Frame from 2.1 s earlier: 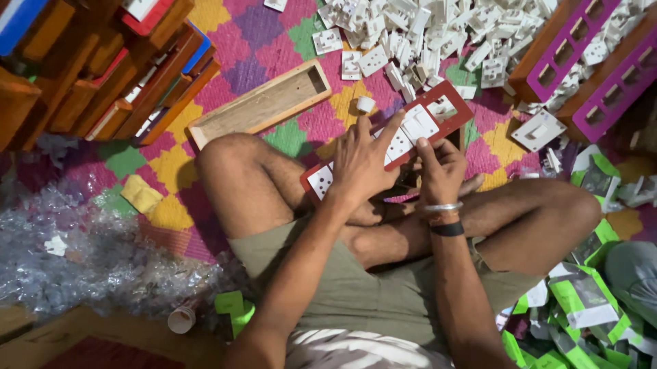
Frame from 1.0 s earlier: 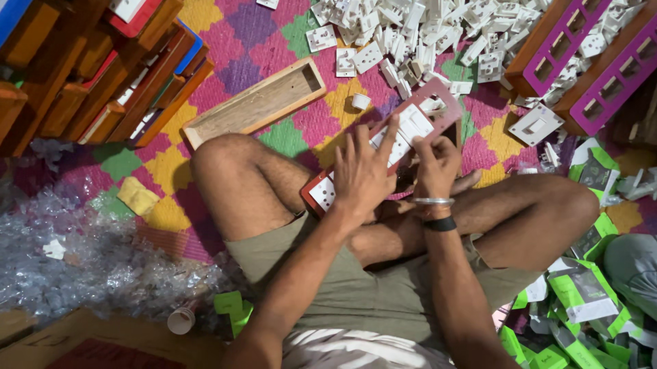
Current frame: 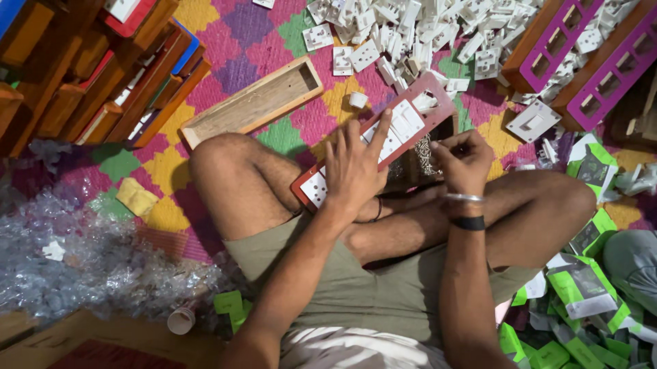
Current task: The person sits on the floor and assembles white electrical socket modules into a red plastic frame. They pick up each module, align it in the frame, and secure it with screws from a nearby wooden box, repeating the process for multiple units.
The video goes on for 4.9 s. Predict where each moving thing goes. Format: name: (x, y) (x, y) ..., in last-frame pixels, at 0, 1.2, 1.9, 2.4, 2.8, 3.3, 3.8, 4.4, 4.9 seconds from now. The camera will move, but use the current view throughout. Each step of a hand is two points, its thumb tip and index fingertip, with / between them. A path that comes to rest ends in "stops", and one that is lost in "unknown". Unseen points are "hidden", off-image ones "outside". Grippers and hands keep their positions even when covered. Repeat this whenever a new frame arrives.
red switchboard frame with white sockets: (374, 144) (381, 164) (363, 151) (369, 149) (375, 157) (377, 159) (377, 153) (380, 151) (385, 168)
left hand: (384, 169)/(387, 110) (384, 172)/(415, 139) (376, 163)/(363, 114) (374, 169)/(371, 116) (384, 176)/(387, 123) (385, 174)/(391, 127) (386, 174)/(387, 121) (388, 177)/(400, 124) (389, 195)/(421, 142)
right hand: (434, 141)/(448, 143) (431, 140)/(436, 136) (426, 156)/(426, 152) (438, 135)/(438, 132) (419, 137)/(422, 136) (413, 138)/(424, 138) (451, 129)/(459, 121) (449, 122)/(453, 109) (442, 115)/(441, 103)

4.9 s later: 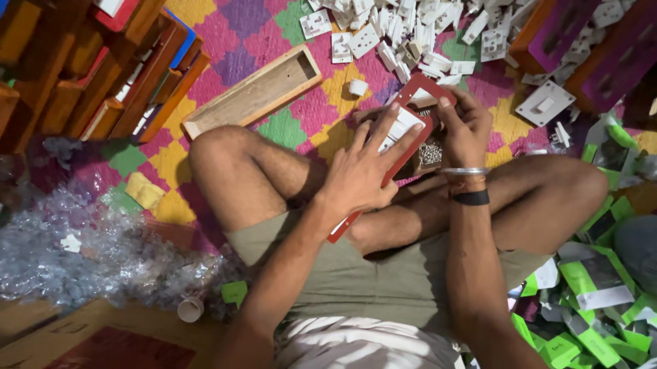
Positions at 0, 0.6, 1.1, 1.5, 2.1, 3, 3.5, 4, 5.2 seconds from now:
red switchboard frame with white sockets: (383, 154) (336, 143) (341, 144) (357, 144) (355, 146) (346, 148) (348, 146) (350, 141) (358, 144)
left hand: (387, 182)/(419, 127) (317, 136)/(357, 118) (323, 142)/(369, 116) (342, 147)/(383, 128) (339, 148)/(375, 137) (327, 144)/(368, 119) (331, 143)/(368, 132) (338, 139)/(367, 123) (348, 145)/(375, 144)
right hand: (443, 97)/(442, 84) (378, 154)/(375, 146) (393, 127)/(392, 126) (404, 112)/(397, 111) (394, 113)/(395, 112) (411, 121)/(395, 101) (398, 126)/(399, 127) (379, 156)/(385, 146) (389, 124)/(387, 123)

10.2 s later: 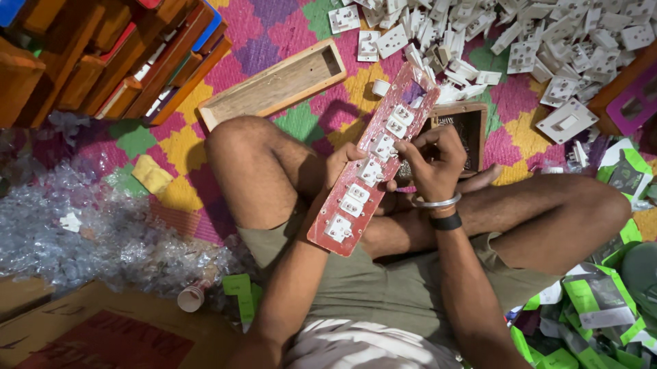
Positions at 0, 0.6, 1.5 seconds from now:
left hand: (357, 156)/(395, 154) (364, 158)/(397, 166) (369, 162)/(394, 173)

